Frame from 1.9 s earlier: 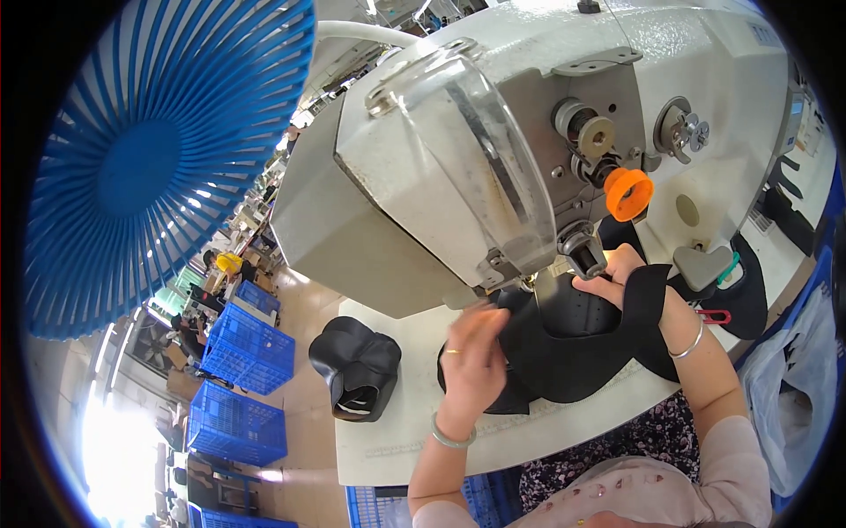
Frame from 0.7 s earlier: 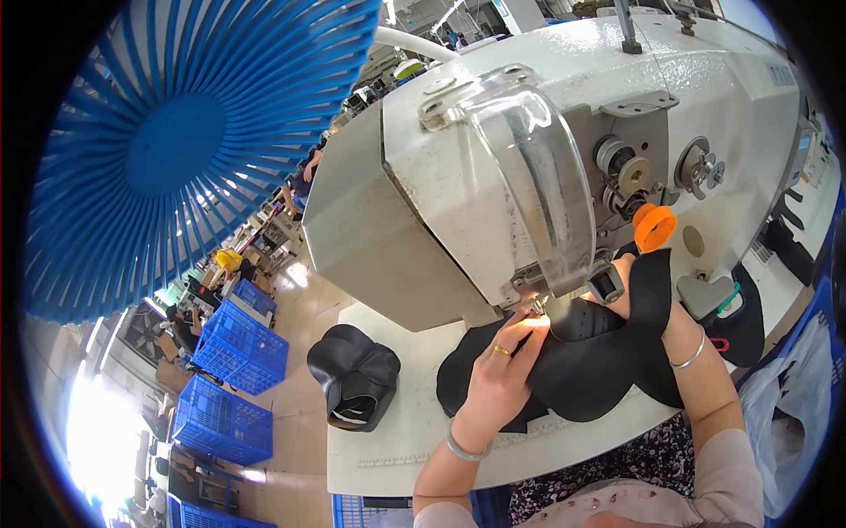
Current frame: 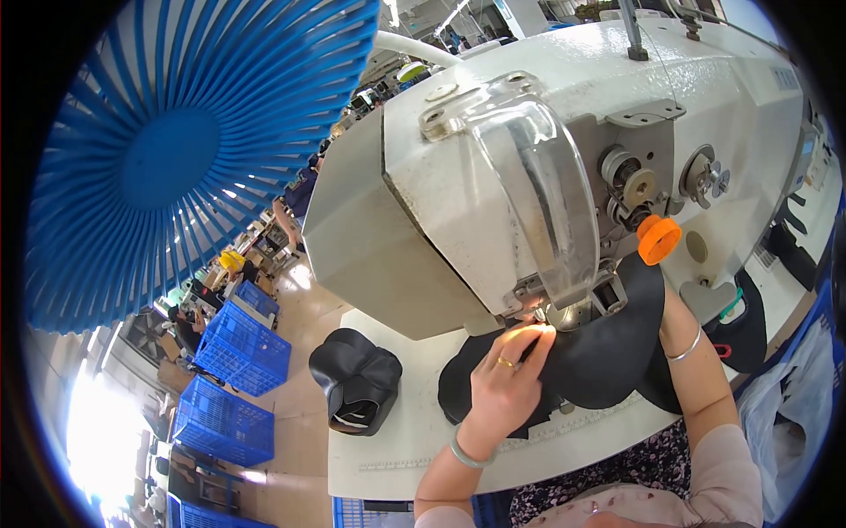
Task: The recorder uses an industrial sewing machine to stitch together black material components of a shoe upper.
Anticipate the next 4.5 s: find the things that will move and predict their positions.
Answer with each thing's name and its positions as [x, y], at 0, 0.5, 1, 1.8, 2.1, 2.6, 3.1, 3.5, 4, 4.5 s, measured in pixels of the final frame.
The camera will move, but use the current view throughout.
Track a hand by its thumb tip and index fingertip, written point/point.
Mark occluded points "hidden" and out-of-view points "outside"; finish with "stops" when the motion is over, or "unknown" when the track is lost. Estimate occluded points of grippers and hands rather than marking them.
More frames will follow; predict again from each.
black leather shoe upper: [600, 351] [592, 370] [591, 365] [585, 370] [588, 370] [571, 367] [582, 360] [584, 361] [579, 358] [571, 360]
left hand: [523, 369]/[551, 334] [527, 366]/[549, 334] [519, 370]/[549, 332] [525, 376]/[553, 334] [527, 374]/[552, 334] [512, 356]/[543, 328] [565, 398]/[562, 326] [539, 372]/[552, 334] [534, 368]/[549, 331] [532, 368]/[548, 334]
right hand: [581, 288]/[579, 282] [586, 292]/[603, 284] [589, 290]/[601, 281] [584, 290]/[594, 286] [587, 289]/[607, 289] [590, 287]/[597, 293] [593, 303]/[610, 312] [587, 303]/[600, 306] stops

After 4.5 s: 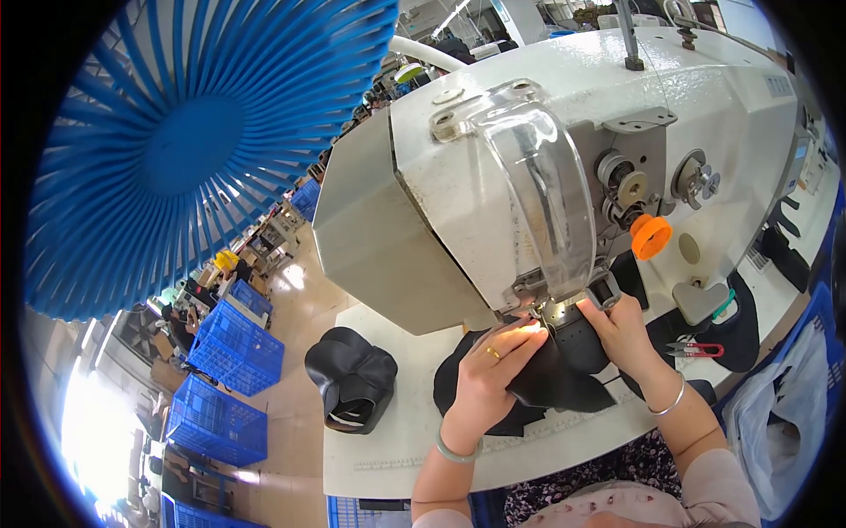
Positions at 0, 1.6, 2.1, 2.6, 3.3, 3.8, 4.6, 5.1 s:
black leather shoe upper: [566, 359] [563, 355] [564, 351] [568, 355] [575, 353] [571, 343] [580, 341] [577, 333]
left hand: [527, 366]/[543, 333] [515, 367]/[540, 331] [514, 367]/[542, 330] [509, 379]/[545, 335] [511, 380]/[546, 335] [506, 365]/[540, 331] [530, 367]/[551, 339] [525, 364]/[548, 333]

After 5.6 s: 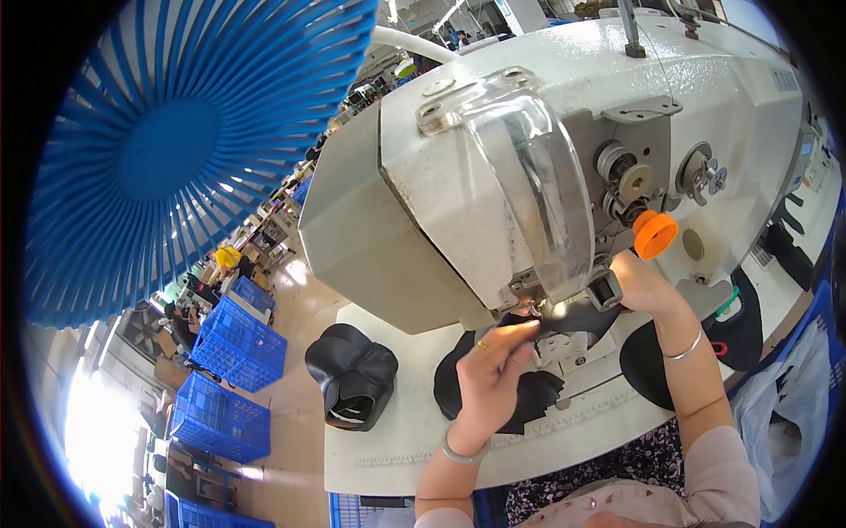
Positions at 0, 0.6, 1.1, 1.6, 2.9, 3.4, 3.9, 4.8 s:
black leather shoe upper: [578, 319] [573, 334] [571, 330] [566, 331] [567, 334] [565, 336] [561, 333] [556, 331]
left hand: [526, 361]/[526, 328] [538, 360]/[554, 328] [532, 355]/[550, 325] [520, 348]/[542, 324] [521, 355]/[544, 325] [515, 356]/[540, 326] [522, 350]/[546, 330] [518, 337]/[536, 322]
right hand: [586, 290]/[596, 285] [583, 289]/[603, 287] [580, 293]/[607, 289] [579, 299]/[610, 305] [579, 330]/[596, 354] [572, 333]/[587, 358] [571, 324]/[587, 352] [565, 318]/[582, 335]

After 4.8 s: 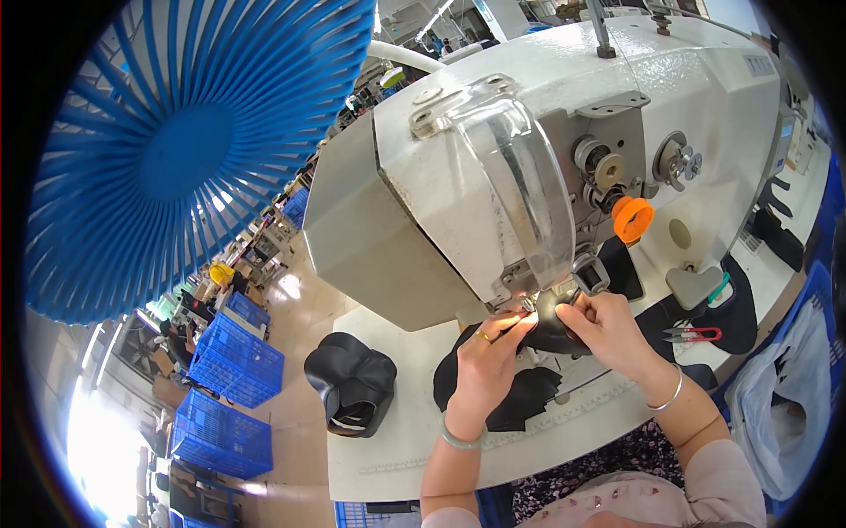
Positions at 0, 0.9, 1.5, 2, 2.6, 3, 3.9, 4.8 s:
black leather shoe upper: [551, 326] [558, 336] [560, 328] [564, 326] [565, 317] [566, 315] [565, 307] [566, 302]
right hand: [559, 313]/[577, 329] [559, 305]/[578, 293] [554, 300]/[574, 286] [556, 298]/[578, 296] [559, 291]/[577, 289] [570, 287]/[587, 286] [569, 273]/[585, 276] [565, 268]/[554, 243]

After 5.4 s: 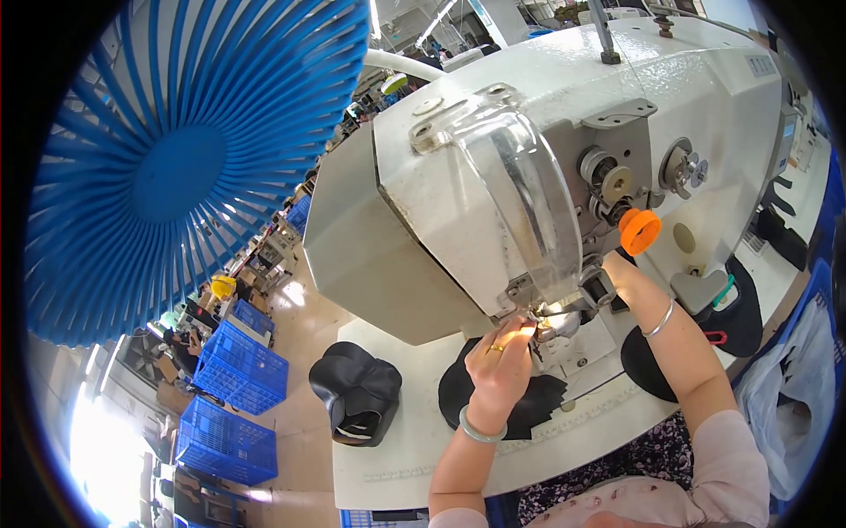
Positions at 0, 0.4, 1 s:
black leather shoe upper: [584, 301] [583, 309] [604, 366]
left hand: [516, 336]/[525, 330] [520, 340]/[528, 335] [588, 419]/[588, 382]
right hand: [566, 272]/[567, 260] [575, 277]/[560, 251] [645, 432]/[653, 410]

